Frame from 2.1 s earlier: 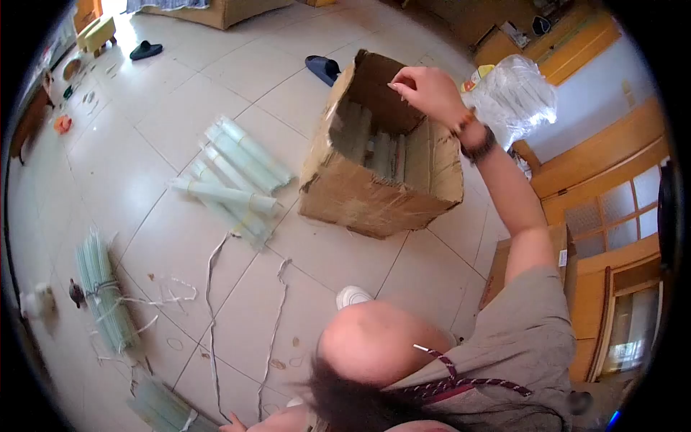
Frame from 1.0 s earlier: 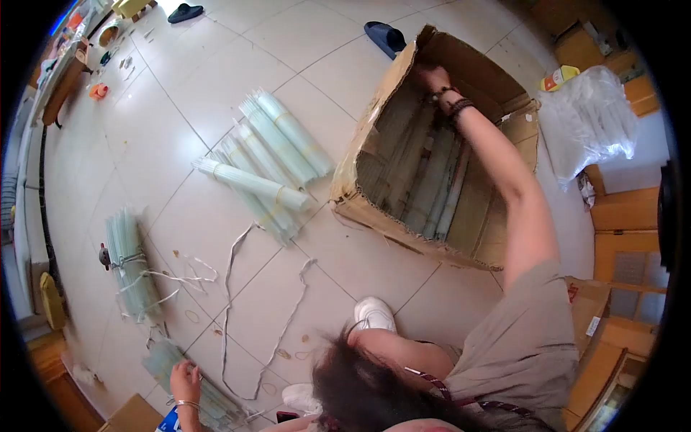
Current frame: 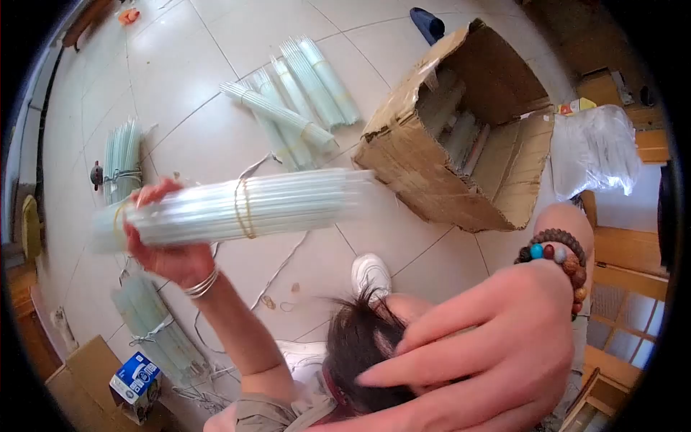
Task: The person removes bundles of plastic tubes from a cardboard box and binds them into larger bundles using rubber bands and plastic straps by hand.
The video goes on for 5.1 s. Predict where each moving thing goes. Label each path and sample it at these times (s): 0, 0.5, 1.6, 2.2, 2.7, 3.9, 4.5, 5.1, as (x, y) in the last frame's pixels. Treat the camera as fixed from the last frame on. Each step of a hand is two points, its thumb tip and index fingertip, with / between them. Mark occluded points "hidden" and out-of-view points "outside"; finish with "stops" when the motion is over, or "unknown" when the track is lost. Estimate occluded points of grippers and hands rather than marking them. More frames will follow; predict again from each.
bundle of clear plastic tubes: (229, 210) (183, 248) (211, 214) (246, 224) (184, 281) (240, 314) (221, 286) (239, 280)
bundle of clear plastic tubes: hidden hidden hidden (557, 107) (258, 206) (254, 275) (238, 270) (255, 275)
left hand: (130, 229)/(134, 197) (161, 254)/(149, 236) (241, 207)/(228, 201) (253, 227)/(231, 216) (179, 251)/(186, 248) (239, 325)/(227, 302) (205, 265)/(210, 279) (212, 220)/(192, 223)
right hand: outside (450, 79)/(448, 97) (462, 120)/(457, 115) unknown

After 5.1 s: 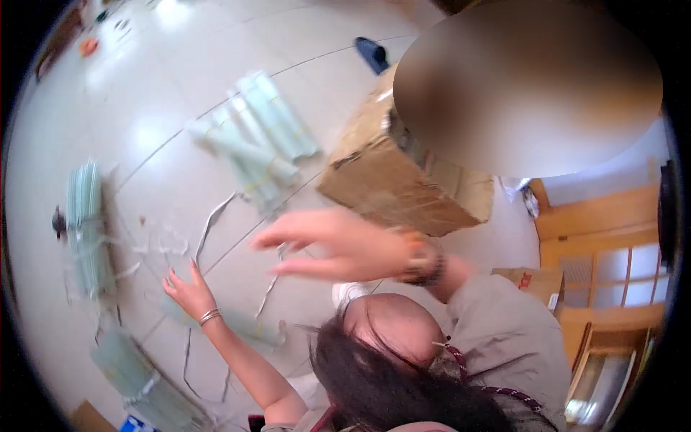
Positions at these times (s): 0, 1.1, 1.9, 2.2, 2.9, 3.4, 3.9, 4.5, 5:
bundle of whitish tubes with one red tube: hidden (419, 112) (171, 261) (180, 266) (191, 279) (196, 262) (186, 273) (214, 250) (273, 305)
bundle of clear plastic tubes: hidden hidden hidden hidden hidden hidden hidden (495, 149) (347, 242)
left hand: (190, 266)/(168, 273) (269, 213)/(260, 203) (145, 249)/(145, 229) (160, 254)/(161, 237) (175, 266)/(178, 254) (184, 251)/(189, 238) (178, 266)/(183, 254) (270, 269)/(247, 263) (241, 291)/(221, 292)
right hand: (281, 280)/(262, 254) (437, 75)/(430, 85) (392, 123)/(397, 125) (372, 130)/(375, 131) (369, 116)/(371, 118) (364, 142)/(364, 135) (380, 130)/(374, 126) (464, 226)/(445, 163) (316, 297)/(285, 272)

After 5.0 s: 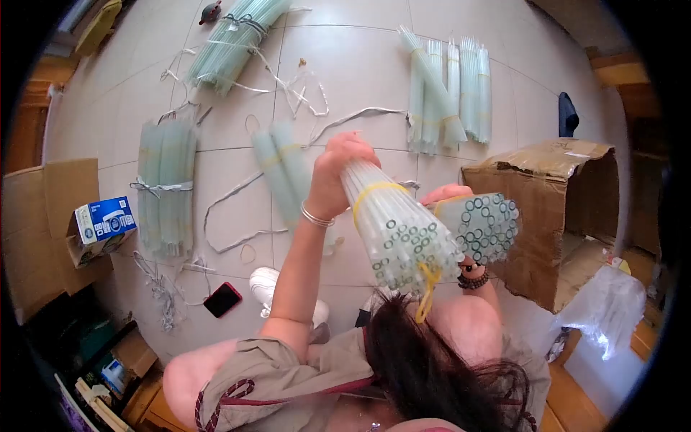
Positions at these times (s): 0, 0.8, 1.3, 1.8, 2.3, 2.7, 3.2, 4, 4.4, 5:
bundle of whitish tubes with one red tube: (387, 214) (335, 145) (450, 87) (465, 88) stops
bundle of clear plastic tubes: (475, 225) (461, 228) (460, 199) (445, 184) (321, 173) (334, 186) stops
bundle of clear tapered tubes: hidden hidden hidden hidden hidden hidden hidden hidden (592, 206) (451, 62)
left hand: (385, 176)/(373, 160) (404, 158)/(392, 143) (469, 88)/(449, 77) (441, 75)/(440, 69) (269, 157)/(258, 149) (343, 157)/(337, 134) (337, 154)/(333, 125) (348, 146)/(337, 121) (396, 133)/(388, 104) (478, 108)/(456, 48)
right hand: (455, 236)/(443, 195) (438, 215)/(449, 189) (442, 215)/(450, 193) (439, 195)/(445, 176) (317, 175)/(332, 158) (376, 189)/(373, 173) (573, 205)/(572, 207) (532, 207)/(530, 212) (606, 192)/(604, 189) (636, 110)/(630, 105)

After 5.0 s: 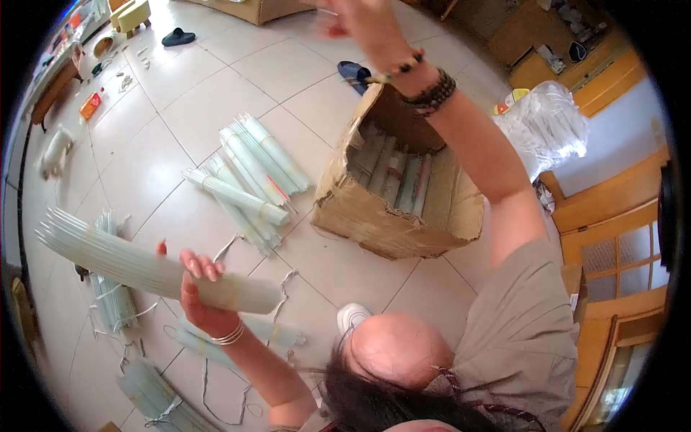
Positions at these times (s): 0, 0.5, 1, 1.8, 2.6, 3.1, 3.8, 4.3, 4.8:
bundle of clear tapered tubes: (162, 270) (201, 275) (203, 267) (209, 265) (269, 307) (274, 318) (277, 313) (235, 283) (198, 227)
bundle of clear tapered tubes: hidden hidden hidden (416, 157) (309, 252) (298, 284) (300, 278) (212, 231) (214, 209)
left hand: (191, 281)/(165, 240) (247, 275)/(223, 259) (253, 268)/(230, 252) (262, 277)/(247, 265) (262, 301)/(250, 291) (264, 298)/(255, 291) (265, 298)/(254, 290) (260, 278)/(247, 271) (208, 225)/(204, 232)
right hand: (330, 36)/(329, 38) (391, 134)/(396, 143) (386, 180)/(382, 172) (408, 118)/(412, 122) (259, 285)/(260, 275) (260, 299)/(260, 290) (262, 301)/(260, 285) (246, 268)/(244, 251) (209, 222)/(214, 198)

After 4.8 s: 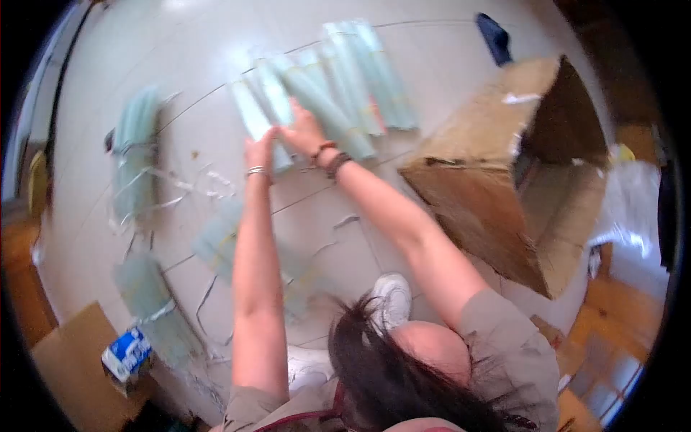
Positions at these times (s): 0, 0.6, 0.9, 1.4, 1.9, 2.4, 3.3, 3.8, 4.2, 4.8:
bundle of clear tapered tubes: (259, 124) (249, 104) stops
bundle of clear tapered tubes: (286, 110) (274, 98) stops
double bundle of clear tubes with one red tube: hidden hidden hidden (505, 190) (505, 190) (509, 181) hidden (331, 246) (363, 248) (371, 244)
left hand: (272, 128)/(265, 133) (264, 151)/(244, 142) (286, 169)/(258, 153) (291, 177)/(263, 156) unknown
right hand: (276, 125)/(292, 98) (600, 182)/(600, 160) (523, 164)/(526, 174) (510, 168)/(511, 170) (508, 162)/(510, 161) (506, 167)/(510, 167) unknown

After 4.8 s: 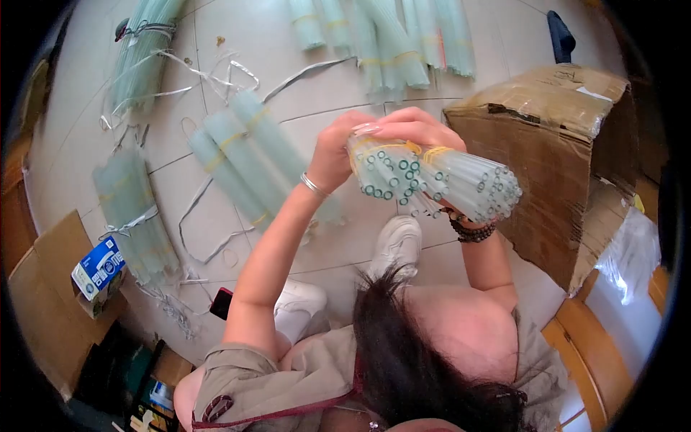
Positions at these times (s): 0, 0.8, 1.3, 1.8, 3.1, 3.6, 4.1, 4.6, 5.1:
double bundle of clear tubes with one red tube: (421, 173) (352, 15) (359, 7) (368, 11) stops
bundle of clear plastic tubes: hidden hidden hidden hidden (521, 177) (521, 177) (545, 174) (576, 183) (593, 195)
left hand: (378, 146)/(378, 127) (356, 127)/(335, 108) unknown
right hand: (389, 174)/(376, 133) (344, 38)/(356, 36) outside unknown

